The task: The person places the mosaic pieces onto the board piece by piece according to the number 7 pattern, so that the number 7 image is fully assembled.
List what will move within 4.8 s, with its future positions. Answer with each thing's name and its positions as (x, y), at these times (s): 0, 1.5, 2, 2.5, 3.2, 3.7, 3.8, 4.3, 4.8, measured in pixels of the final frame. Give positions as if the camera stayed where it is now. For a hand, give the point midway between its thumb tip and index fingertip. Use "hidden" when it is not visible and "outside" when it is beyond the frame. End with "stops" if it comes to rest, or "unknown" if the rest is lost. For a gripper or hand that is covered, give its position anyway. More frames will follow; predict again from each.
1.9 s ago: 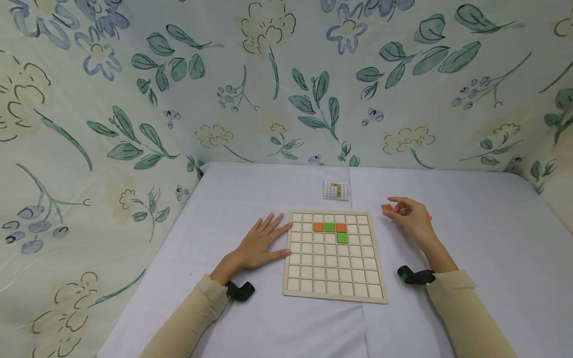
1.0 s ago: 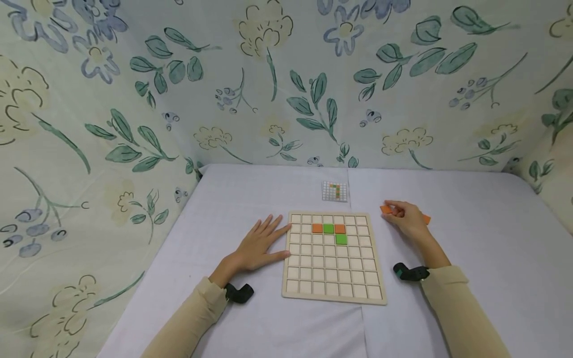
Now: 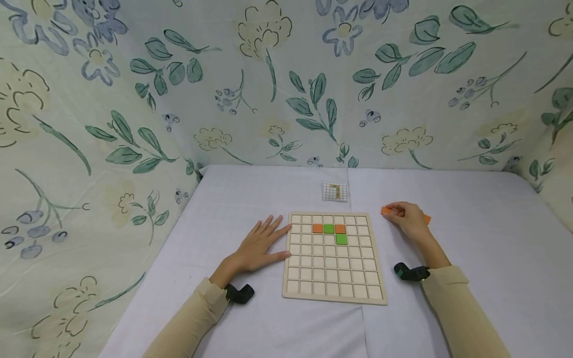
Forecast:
orange square mosaic tile: (386, 211) (353, 230) (344, 239) (342, 244) (342, 248) stops
right hand: (392, 212) (359, 231) (349, 242) (347, 247) (346, 250) (345, 251) (345, 252) (345, 253) (349, 247)

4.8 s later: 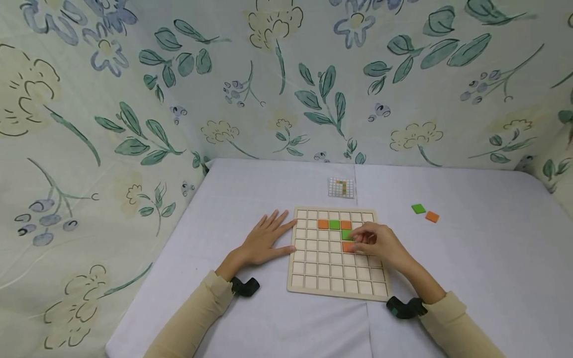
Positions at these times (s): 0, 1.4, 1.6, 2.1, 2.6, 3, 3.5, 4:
right hand: (357, 243) (433, 207) (436, 210) (436, 210) (430, 208) stops

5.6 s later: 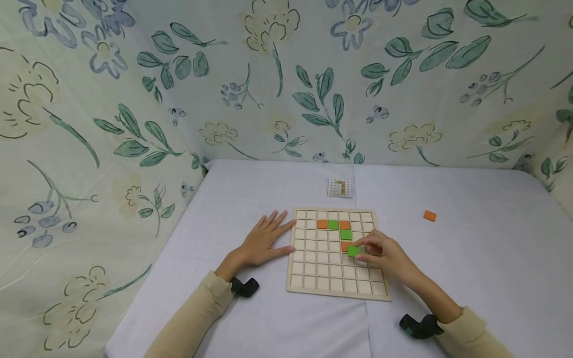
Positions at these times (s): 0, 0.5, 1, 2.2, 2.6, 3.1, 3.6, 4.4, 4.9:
right hand: (360, 254) (354, 260) (354, 262) (370, 247) (392, 234) (427, 219) (438, 216) (439, 220) (438, 221)

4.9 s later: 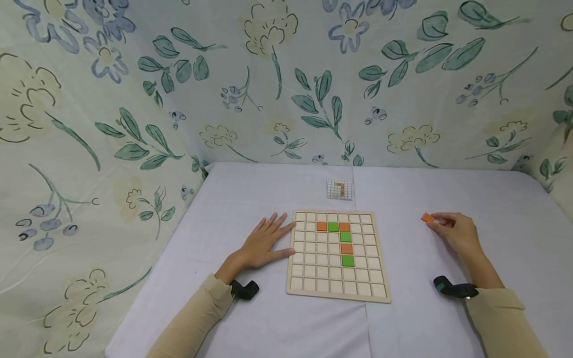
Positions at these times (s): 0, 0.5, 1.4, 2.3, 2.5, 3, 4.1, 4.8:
orange square mosaic tile: (427, 218) (424, 217) (379, 243) (354, 268) (352, 269) stops
right hand: (438, 221) (433, 220) (387, 246) (360, 270) (359, 272) (358, 276) (360, 264) (362, 234)

